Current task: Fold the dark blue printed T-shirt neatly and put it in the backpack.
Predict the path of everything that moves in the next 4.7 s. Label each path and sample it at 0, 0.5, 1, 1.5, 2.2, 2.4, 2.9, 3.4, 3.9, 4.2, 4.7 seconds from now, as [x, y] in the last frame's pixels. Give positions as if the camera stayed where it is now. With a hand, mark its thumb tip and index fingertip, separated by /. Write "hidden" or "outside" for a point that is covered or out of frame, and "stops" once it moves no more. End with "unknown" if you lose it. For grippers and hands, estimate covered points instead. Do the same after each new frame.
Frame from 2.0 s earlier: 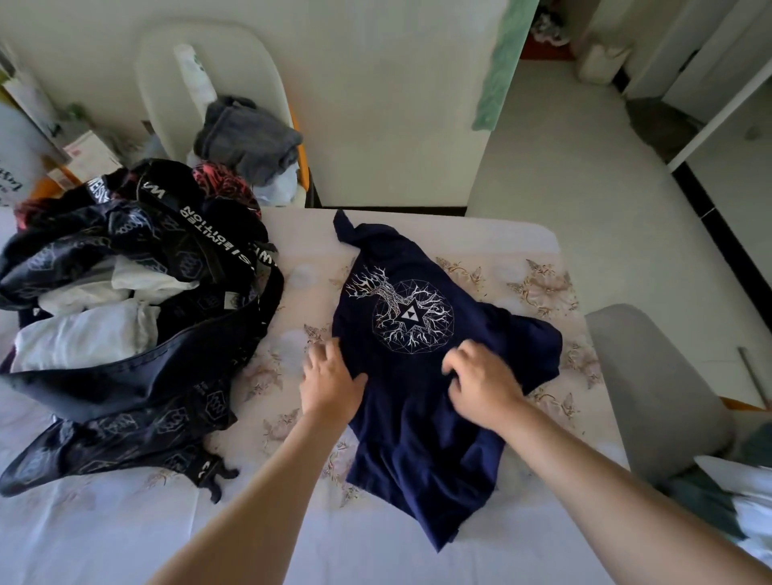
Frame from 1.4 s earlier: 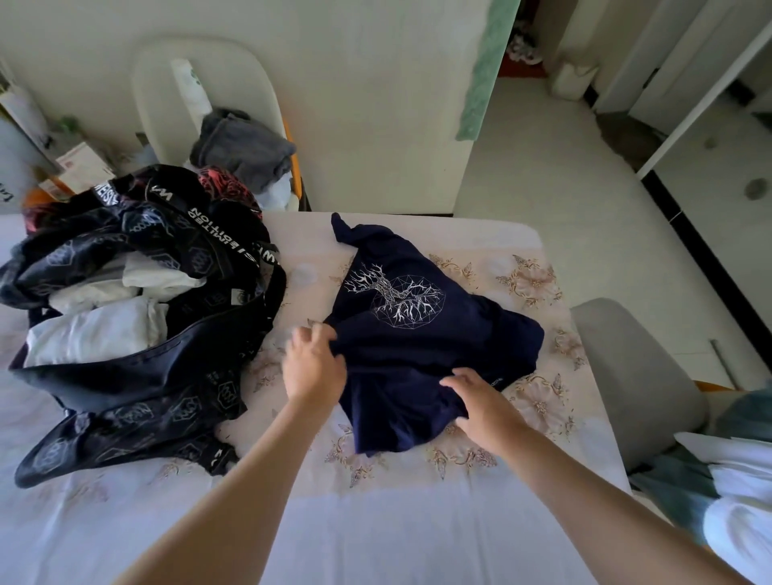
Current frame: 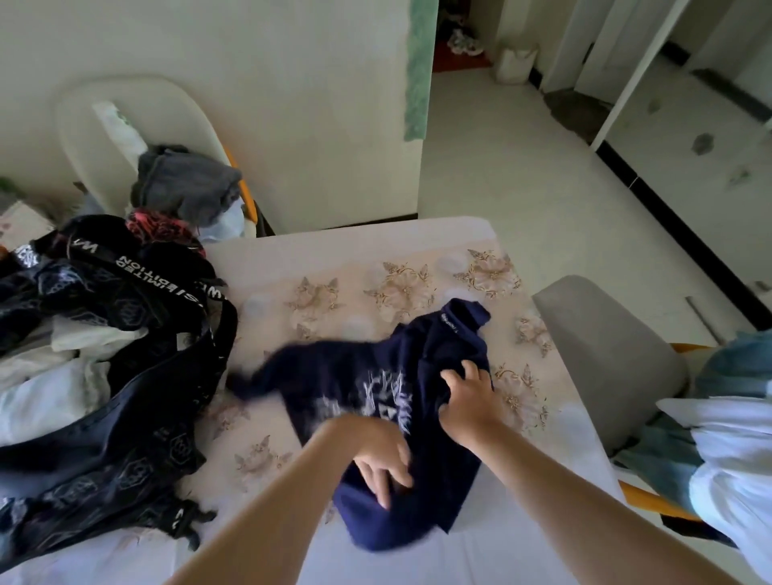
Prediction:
dark blue printed T-shirt: [392, 410] [427, 450] [426, 429] [387, 440] [255, 569] outside [365, 435] [373, 378] [366, 382] [360, 383] [360, 348]
left hand: [405, 483]/[402, 483] [409, 337]/[445, 307] [422, 331]/[428, 311] [291, 257]/[275, 274] [20, 310]/[30, 302] outside/[36, 319] [242, 284]/[254, 289] [312, 303]/[295, 254] [325, 495]/[321, 455] [304, 434]/[308, 432] [321, 384]/[325, 375]
right hand: [446, 404]/[444, 371] [469, 360]/[478, 346] [468, 288]/[453, 288] [503, 190]/[481, 206] [524, 215]/[476, 289] [582, 259]/[537, 302] [489, 274]/[499, 299] [429, 318]/[421, 258] [421, 464]/[418, 451] [421, 497]/[424, 445] [445, 379]/[427, 364]

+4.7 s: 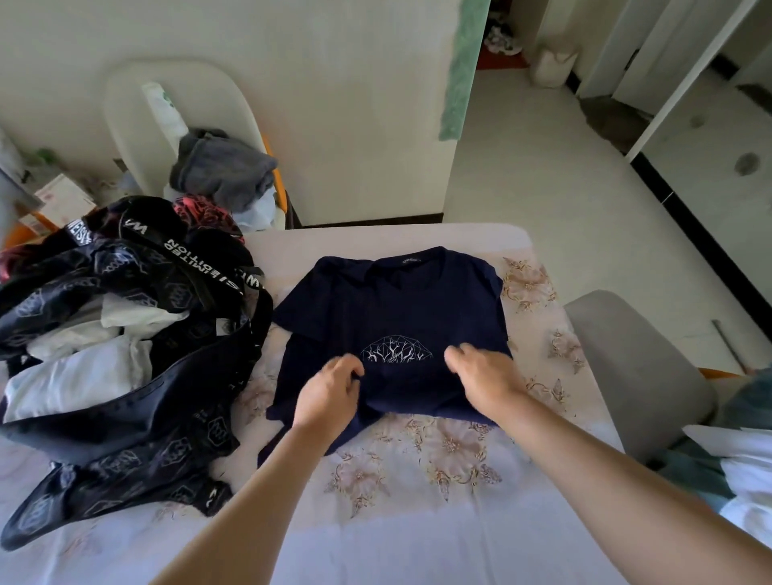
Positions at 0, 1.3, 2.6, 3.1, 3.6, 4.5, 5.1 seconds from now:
dark blue printed T-shirt: [396, 350] [384, 435] [417, 409] [416, 393] [420, 389] [426, 373] [415, 390]
left hand: [357, 382]/[362, 374] [355, 555]/[349, 561] [467, 324]/[468, 322] [479, 306]/[484, 269] [516, 307]/[529, 291] [516, 312]/[513, 276] [415, 313]/[421, 282]
right hand: [478, 388]/[461, 371] [488, 517]/[472, 519] [528, 332]/[512, 334] [533, 327]/[534, 339] [546, 323]/[547, 327] [553, 298]/[553, 301] [489, 321]/[494, 312]

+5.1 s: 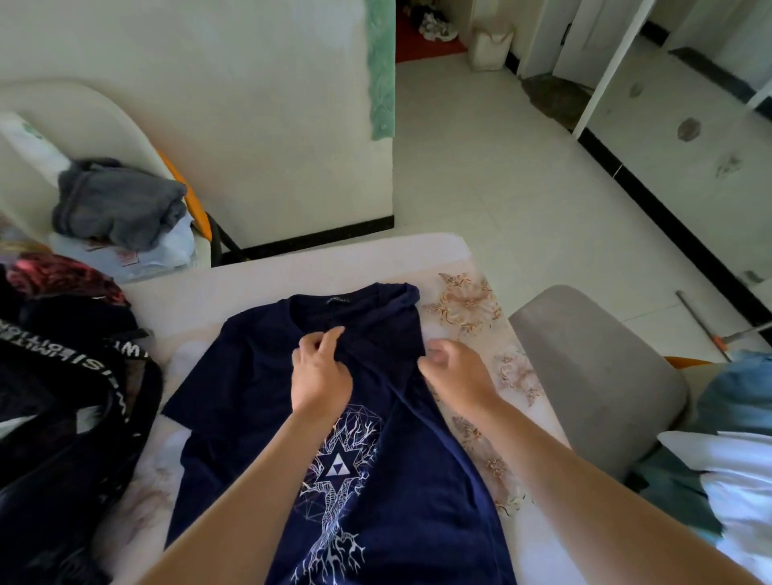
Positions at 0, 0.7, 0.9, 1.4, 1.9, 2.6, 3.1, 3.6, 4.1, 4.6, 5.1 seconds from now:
dark blue printed T-shirt: [338, 464] [337, 464] [336, 462] [334, 457] [339, 465] [323, 530] outside outside outside outside outside
left hand: [333, 364]/[337, 324] [342, 339]/[322, 310] [331, 348]/[347, 329] [365, 341]/[361, 305] [372, 411]/[355, 363] outside outside outside [159, 528]/[157, 503] [149, 475]/[141, 472] [227, 577]/[210, 523]
right hand: [419, 363]/[428, 346] [395, 370]/[365, 362] [403, 319]/[386, 295] [430, 306]/[413, 280] [461, 418]/[433, 376] outside/[374, 584] outside outside [246, 522]/[214, 468] [208, 459]/[206, 443] [243, 444]/[255, 444]

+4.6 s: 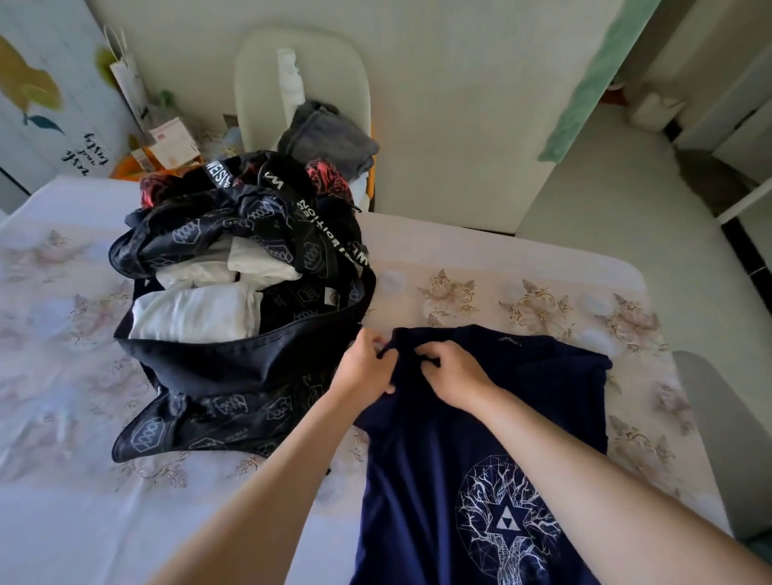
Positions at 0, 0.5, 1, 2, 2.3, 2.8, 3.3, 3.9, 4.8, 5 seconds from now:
dark blue printed T-shirt: [489, 489] [498, 500] [498, 487] [492, 486] [513, 522] [526, 541] [527, 488] [494, 437] [502, 406] [504, 404]
left hand: [395, 349]/[386, 345] [424, 449]/[411, 406] [413, 346]/[411, 328] [466, 406]/[466, 370] [564, 552]/[565, 546] outside [530, 499]/[543, 480] [476, 513]/[502, 510] [483, 407]/[487, 367] [476, 436]/[481, 387]
right hand: [425, 358]/[416, 348] [447, 360]/[449, 365] [460, 369]/[460, 346] [529, 422]/[540, 389] [618, 566]/[610, 548] outside [680, 532]/[667, 530] [593, 498]/[563, 479] [606, 413]/[617, 391] [538, 453]/[527, 417]

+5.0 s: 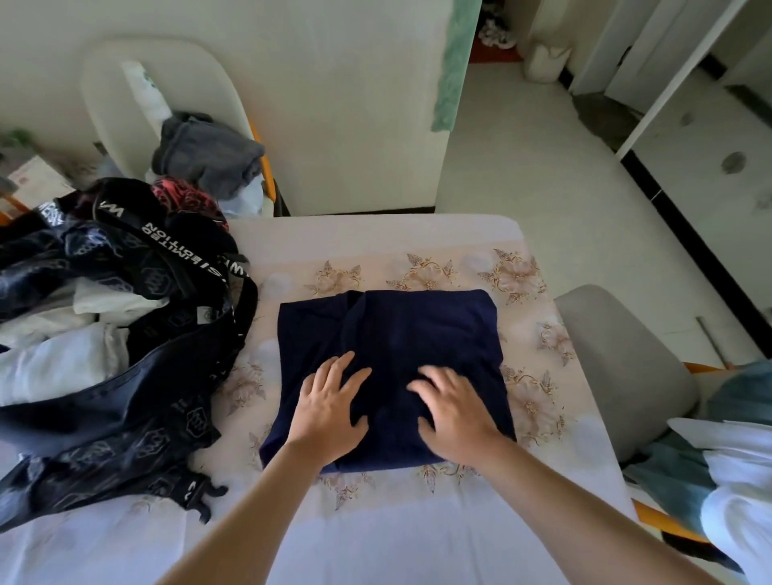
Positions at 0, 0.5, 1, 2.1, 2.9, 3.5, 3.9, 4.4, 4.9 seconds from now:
dark blue printed T-shirt: [388, 380] [385, 377] [385, 369] [373, 436] [377, 402] [372, 402] [380, 392] [378, 391] [390, 398]
left hand: [365, 418]/[365, 369] [294, 335]/[304, 333] [277, 362]/[263, 354] [305, 512]/[285, 520] [305, 353]/[299, 323] [378, 356]/[357, 319] [400, 358]/[395, 320] [440, 426]/[436, 385] [503, 500]/[483, 443]
right hand: [424, 418]/[412, 387] [353, 359]/[341, 318] [353, 358]/[340, 318] [395, 478]/[390, 480] [392, 324]/[397, 309] [483, 335]/[490, 332] [489, 341]/[500, 312] [460, 455]/[456, 400] [511, 466]/[495, 446]

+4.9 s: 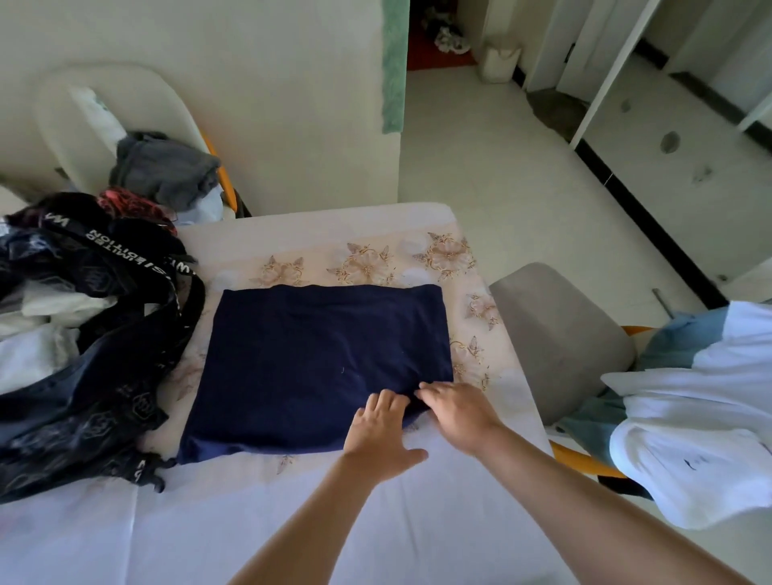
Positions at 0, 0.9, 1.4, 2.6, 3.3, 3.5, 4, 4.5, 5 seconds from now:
dark blue printed T-shirt: [323, 368] [287, 365] [283, 367] [268, 378] [276, 381] [273, 382] [311, 369] [314, 365] [310, 386]
left hand: [424, 446]/[409, 401] [315, 391]/[322, 394] [320, 382]/[308, 363] [281, 422]/[279, 400] [200, 429]/[187, 418] [201, 419]/[200, 413] [307, 391]/[312, 400] [306, 447]/[304, 391] [285, 468]/[291, 457]
right hand: [437, 420]/[423, 404] [341, 310]/[319, 313] [399, 335]/[375, 318] [330, 349]/[310, 314] [244, 344]/[207, 336] [251, 326]/[244, 332] [367, 345]/[331, 324] [311, 410]/[316, 370] [328, 483]/[316, 428]

